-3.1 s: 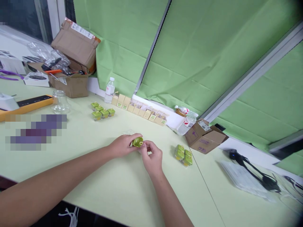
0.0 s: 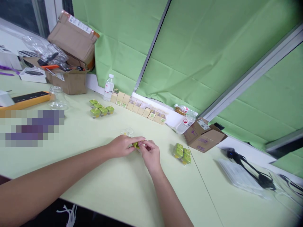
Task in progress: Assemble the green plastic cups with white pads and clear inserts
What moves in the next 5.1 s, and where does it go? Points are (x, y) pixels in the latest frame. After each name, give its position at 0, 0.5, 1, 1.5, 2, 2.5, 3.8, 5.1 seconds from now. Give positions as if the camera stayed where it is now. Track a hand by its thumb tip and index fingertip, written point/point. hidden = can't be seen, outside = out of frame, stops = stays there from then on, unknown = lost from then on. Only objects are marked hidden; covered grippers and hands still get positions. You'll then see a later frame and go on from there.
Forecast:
green plastic lid with ring: (136, 145) (138, 145) (141, 143) (140, 143) (140, 144) (143, 142) (137, 133) (137, 138)
white pad: hidden hidden hidden hidden hidden hidden (141, 147) (141, 141)
left hand: (133, 146)/(143, 139) (133, 146)/(145, 140) (135, 148)/(144, 135) (136, 142)/(136, 146) (135, 143)/(136, 146) (136, 143)/(141, 137) (132, 135)/(132, 140) (130, 138)/(134, 141)
right hand: (140, 142)/(138, 142) (140, 142)/(143, 139) (141, 141)/(142, 142) (140, 142)/(142, 142) (140, 142)/(142, 144) (143, 141)/(145, 143) (139, 148)/(140, 142) (142, 140)/(142, 138)

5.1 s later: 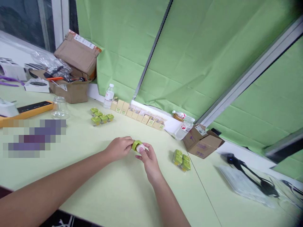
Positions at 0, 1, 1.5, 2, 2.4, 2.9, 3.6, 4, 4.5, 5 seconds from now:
white pad: (141, 148) (143, 148) (142, 146) (141, 148) (140, 150) (139, 148) (139, 149) (137, 146) (136, 150) (134, 150)
left hand: (130, 145)/(134, 148) (138, 148)/(142, 142) (139, 146)/(142, 143) (139, 147)/(142, 144) (140, 147)/(143, 146) (139, 147)/(141, 143) (139, 148)/(142, 145) (136, 143)/(141, 142) (136, 144)/(140, 149) (135, 141)/(139, 151)
right hand: (141, 147)/(141, 145) (142, 146)/(142, 143) (141, 148)/(143, 145) (140, 150)/(141, 147) (140, 151)/(139, 147) (139, 151)/(139, 147) (139, 152)/(140, 148) (143, 148)/(146, 143) (138, 152)/(139, 146) (136, 155)/(136, 150)

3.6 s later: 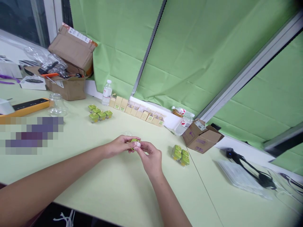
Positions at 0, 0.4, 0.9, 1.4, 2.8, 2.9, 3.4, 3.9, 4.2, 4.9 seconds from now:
green plastic lid with ring: (134, 141) (132, 139) (132, 145) (130, 145) (131, 148) (131, 148) (131, 147) (132, 149) (133, 151) (140, 148)
white pad: (137, 144) (135, 141) (135, 146) (132, 145) (132, 149) (132, 149) (132, 148) (132, 150) hidden hidden
left hand: (137, 143)/(141, 141) (134, 139)/(139, 138) (134, 140)/(139, 144) (133, 136)/(137, 146) (135, 140)/(137, 150) (135, 140)/(137, 150) (135, 139)/(137, 149) (136, 144)/(138, 150) (137, 160)/(137, 146) (131, 138)/(127, 125)
right hand: (137, 147)/(138, 144) (141, 143)/(145, 139) (136, 147)/(137, 142) (134, 150)/(135, 146) (133, 154)/(132, 148) (133, 155)/(133, 148) (132, 153)/(132, 146) (134, 156)/(131, 147) (140, 145)/(138, 146) (143, 142)/(142, 144)

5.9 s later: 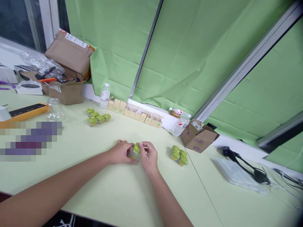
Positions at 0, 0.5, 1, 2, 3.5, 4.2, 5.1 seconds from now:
green plastic lid with ring: (137, 148) (135, 152) (138, 153) (168, 145) stops
clear plastic cup: (134, 155) (134, 156) (137, 157) (167, 148) stops
green plastic lid with ring: (92, 120) (92, 120) (92, 120) (92, 120) (132, 149) (134, 143) (141, 144)
white pad: hidden hidden hidden hidden hidden (132, 147) (138, 146)
clear plastic cup: (92, 124) (92, 124) (92, 124) (92, 124) hidden (127, 148) (128, 149)
left hand: (137, 163)/(130, 154) (136, 161)/(131, 153) (135, 161)/(134, 152) (133, 158)/(131, 154) (131, 156)/(138, 140) (129, 153)/(134, 144) (91, 109)/(91, 112)
right hand: (141, 144)/(139, 146) (137, 148)/(135, 149) (140, 149)/(138, 152) (171, 142)/(171, 144) (130, 150)/(129, 148) (139, 141)/(136, 141) (144, 140)/(143, 143)

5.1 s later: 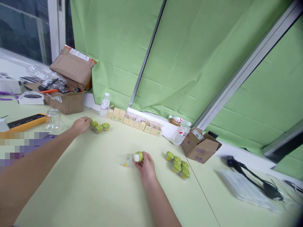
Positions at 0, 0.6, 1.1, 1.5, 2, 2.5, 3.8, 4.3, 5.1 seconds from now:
green plastic lid with ring: (140, 156) (140, 158) (138, 154) (134, 156) (135, 159) hidden (130, 164) (130, 161) (138, 160)
white pad: (137, 158) (136, 158) (134, 157) (134, 160) (134, 163) (135, 165) stops
clear cup with green lid: (89, 121) (90, 127) (91, 132) stops
left hand: (90, 118)/(90, 122) (107, 134)/(110, 132) (133, 161)/(139, 151) (132, 161)/(138, 152) (129, 164)/(141, 156) (129, 164)/(142, 158) (131, 165)/(143, 158) (129, 165)/(142, 159) (130, 165)/(140, 157)
right hand: (143, 151)/(142, 154) (142, 151)/(141, 154) (136, 154)/(138, 151) (133, 155)/(133, 152) (133, 157)/(132, 157) (134, 161)/(132, 158) (136, 160)/(132, 155) (134, 159)/(132, 156) (133, 159)/(132, 153)

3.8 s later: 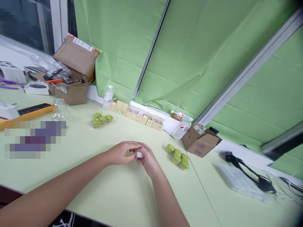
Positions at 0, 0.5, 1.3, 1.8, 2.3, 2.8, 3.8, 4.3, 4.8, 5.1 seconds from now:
green plastic lid with ring: (134, 152) (134, 149) (140, 148) (141, 149) (139, 148) (139, 147) (127, 138) stops
white pad: (140, 154) (139, 154) (138, 155) (138, 155) (139, 156) (137, 156) (144, 145) (144, 154) stops
left hand: (135, 154)/(146, 148) (133, 154)/(144, 149) (133, 154)/(143, 147) (134, 154)/(144, 148) (137, 153)/(144, 148) (137, 148)/(142, 145) (129, 134)/(131, 134) (129, 135)/(132, 135) stops
right hand: (139, 150)/(135, 145) (137, 148)/(135, 146) (136, 149)/(135, 144) (136, 149)/(135, 145) (138, 152)/(136, 141) (136, 151)/(136, 140) (140, 146)/(143, 144) (144, 151)/(145, 152) (142, 154)/(145, 154) (141, 157)/(143, 156)

